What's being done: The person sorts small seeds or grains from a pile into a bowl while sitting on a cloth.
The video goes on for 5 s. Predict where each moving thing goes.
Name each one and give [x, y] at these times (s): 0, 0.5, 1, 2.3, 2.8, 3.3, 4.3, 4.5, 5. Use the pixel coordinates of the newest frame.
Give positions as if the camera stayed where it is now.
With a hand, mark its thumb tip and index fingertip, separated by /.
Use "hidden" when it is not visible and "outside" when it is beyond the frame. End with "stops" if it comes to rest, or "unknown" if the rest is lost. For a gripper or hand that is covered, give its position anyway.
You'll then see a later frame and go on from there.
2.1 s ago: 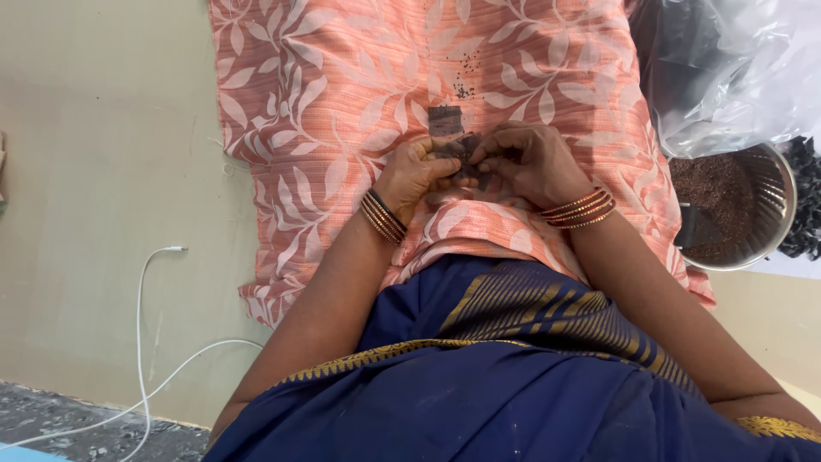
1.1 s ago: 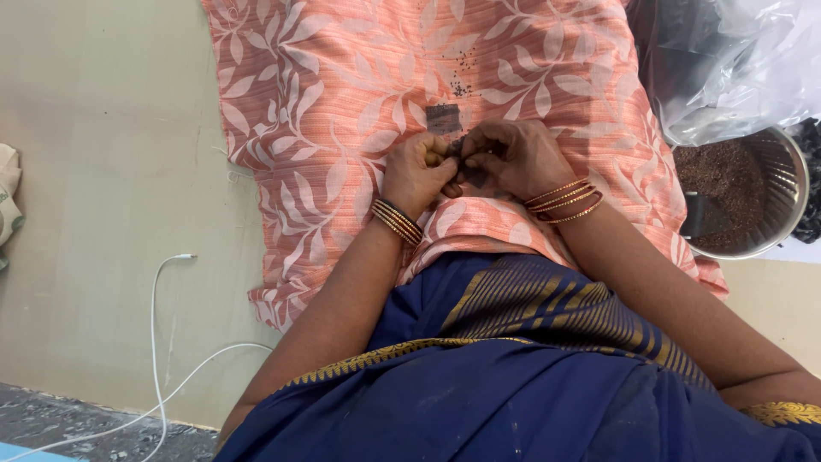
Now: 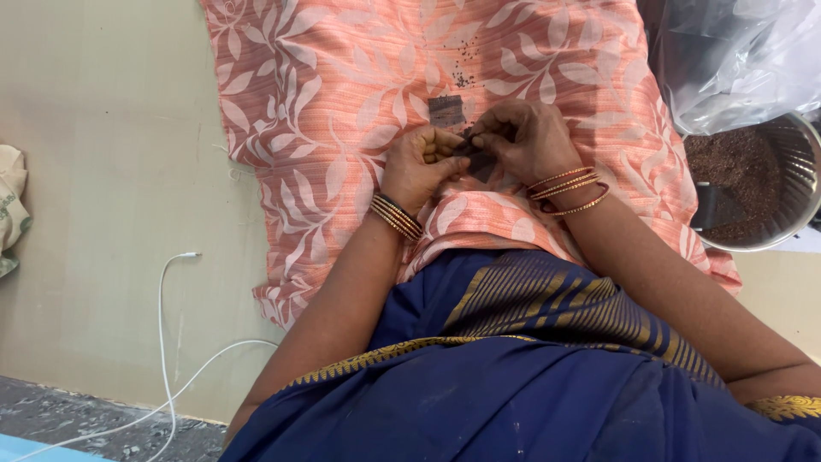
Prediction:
black mesh seed pouch: [470, 146] [469, 149] [467, 152] [468, 148] [458, 148] [461, 141] [459, 136] [451, 139] [454, 141]
left hand: [464, 159]/[460, 145] [465, 160]/[461, 152] [466, 159]/[460, 149] [470, 157]/[466, 150] [455, 131]/[453, 131] [461, 137]/[455, 136] [458, 131]/[455, 134] [444, 125]/[443, 135] [454, 130]/[447, 141]
right hand: [479, 141]/[479, 131] [480, 148]/[475, 137] [473, 150]/[471, 135] [473, 149]/[473, 93] [468, 151]/[460, 134] [471, 142]/[470, 156] [461, 138]/[454, 159] [450, 158]/[460, 140] [461, 142]/[462, 162]

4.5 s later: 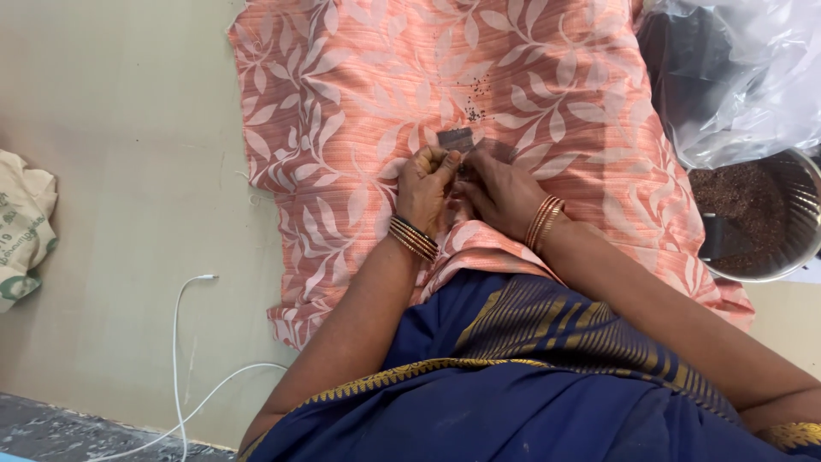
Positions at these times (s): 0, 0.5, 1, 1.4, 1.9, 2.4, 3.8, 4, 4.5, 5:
black mesh seed pouch: [462, 164] [465, 166] [456, 163] [458, 165] [454, 165] [460, 164] [468, 171] [459, 168] [452, 161] [570, 121]
left hand: [456, 151]/[454, 161] [465, 156]/[459, 166] [456, 152]/[451, 168] [459, 155]/[453, 167] [455, 156]/[450, 171] [460, 154]/[453, 169] [470, 162]/[456, 177] [455, 152]/[442, 167] [448, 155]/[438, 178] [429, 141]/[444, 167]
right hand: [461, 182]/[471, 166] [472, 167]/[473, 186] [463, 187]/[464, 168] [468, 164]/[469, 181] [460, 188]/[459, 170] [464, 172]/[456, 188] [470, 174]/[474, 191] [482, 161]/[470, 175] [458, 178]/[455, 153] [565, 120]/[573, 108]

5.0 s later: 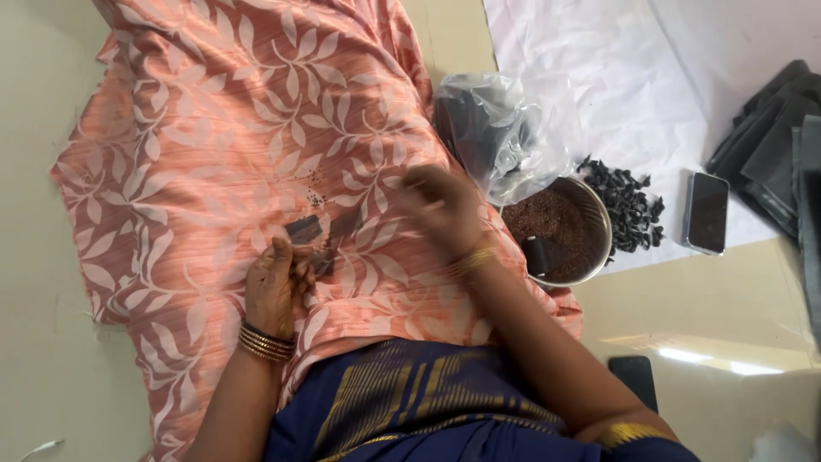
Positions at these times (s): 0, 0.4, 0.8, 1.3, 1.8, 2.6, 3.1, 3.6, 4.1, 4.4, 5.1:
black mesh seed pouch: [345, 223] [345, 223] [345, 223] [345, 223] [333, 238] [340, 246] [348, 246] [358, 246] [355, 247] [352, 248] [347, 244]
flat black mesh square: [303, 230] [303, 230] [303, 230] [303, 230] [315, 214] [326, 207] stops
left hand: [277, 238]/[304, 255] [236, 236]/[286, 242] [226, 245]/[284, 245] [229, 240]/[291, 241] [271, 229]/[305, 244] [326, 249]/[332, 247] [331, 258]/[335, 240] [337, 258]/[344, 240] [343, 257]/[349, 241] [339, 257]/[345, 243] [331, 253]/[340, 240]
right hand: [397, 195]/[402, 183] [602, 176]/[612, 173] [600, 169]/[614, 168] [342, 207]/[341, 186] [362, 214]/[342, 193] [530, 185]/[545, 183] [540, 207]/[549, 205] [360, 231]/[362, 226] [343, 258]/[338, 253] [344, 251]/[330, 250] [353, 249]/[322, 232]

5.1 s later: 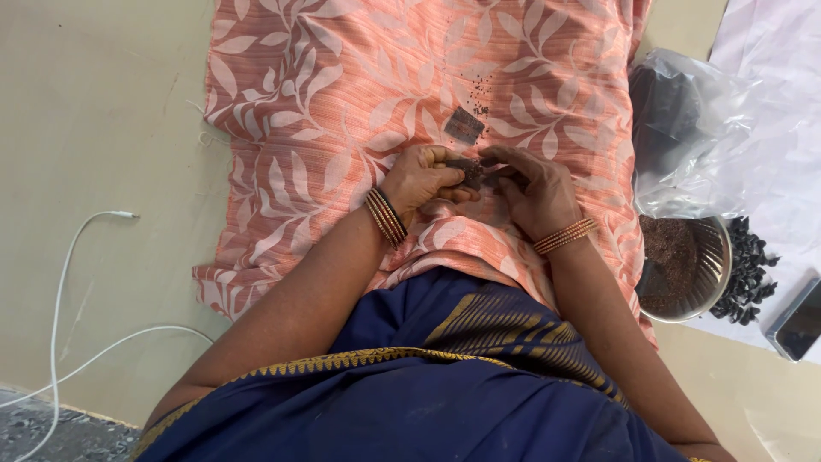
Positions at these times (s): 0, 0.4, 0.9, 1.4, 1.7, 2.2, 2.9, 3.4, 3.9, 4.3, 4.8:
left hand: [461, 173]/[472, 165] [464, 178]/[462, 171] [463, 176]/[468, 168] [466, 170]/[471, 165] [468, 171]/[468, 162] [471, 187]/[472, 143] [464, 173]/[460, 142] [469, 170]/[461, 137] [472, 171]/[467, 146] [480, 177]/[497, 157] [464, 162]/[457, 161]
right hand: [499, 180]/[485, 148] [488, 180]/[478, 167] [480, 175]/[484, 155] [480, 181]/[482, 156] [482, 180]/[485, 145] [484, 175]/[488, 140] [482, 179]/[479, 147] [494, 158]/[492, 139] [470, 184]/[468, 170] [478, 175]/[469, 171] [469, 181]/[463, 170]

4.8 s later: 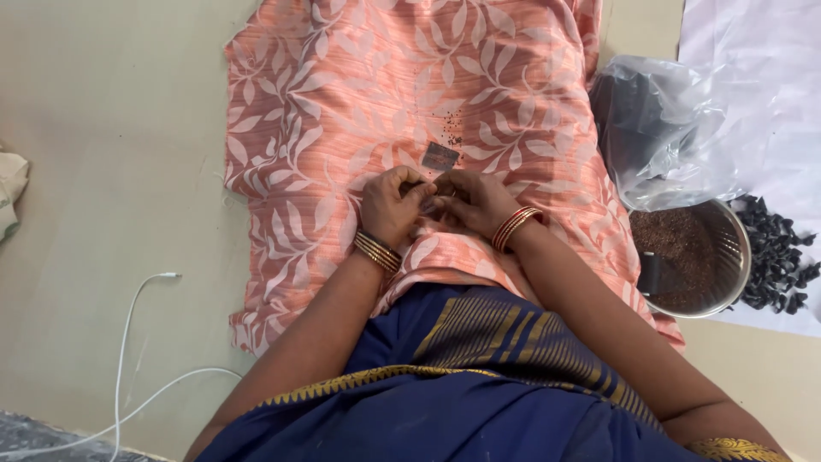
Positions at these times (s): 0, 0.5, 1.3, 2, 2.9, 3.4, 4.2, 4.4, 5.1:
black mesh seed pouch: [432, 193] [438, 195] [431, 195] [432, 193] [419, 191] [423, 192] [415, 189] [418, 189] [422, 191]
right hand: [437, 201]/[433, 193] [443, 200]/[442, 205] [430, 198]/[434, 208] [425, 198]/[425, 205] [427, 198]/[435, 196] [422, 193]/[432, 199] [422, 195]/[425, 192] [422, 210]/[427, 190] [427, 198]/[431, 190]

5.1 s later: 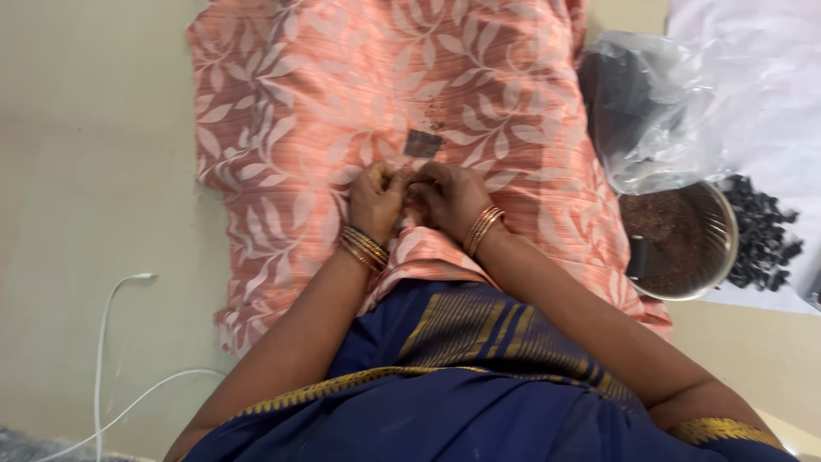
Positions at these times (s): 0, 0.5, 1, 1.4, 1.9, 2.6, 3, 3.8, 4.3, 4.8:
black mesh seed pouch: [408, 182] [413, 178] [439, 160] hidden hidden hidden hidden hidden hidden hidden
flat black mesh square: hidden hidden [445, 193] [445, 193] [445, 193] [445, 193] [445, 193] [443, 172] [443, 179] [444, 186]
left hand: [407, 167]/[399, 183] [409, 163]/[402, 181] [374, 152]/[394, 184] [374, 149]/[398, 184] [376, 150]/[397, 185] [387, 158]/[413, 190] [368, 151]/[396, 150] [430, 170]/[424, 170] [434, 178]/[429, 178] [436, 182]/[433, 180]
right hand: [412, 189]/[417, 181] [430, 168]/[421, 168] [441, 169]/[444, 156] [735, 212]/[741, 210] [721, 277]/[729, 279] [763, 249]/[765, 244] [451, 144]/[446, 129] [474, 154]/[466, 148] [449, 178]/[455, 169] [445, 183]/[443, 176]

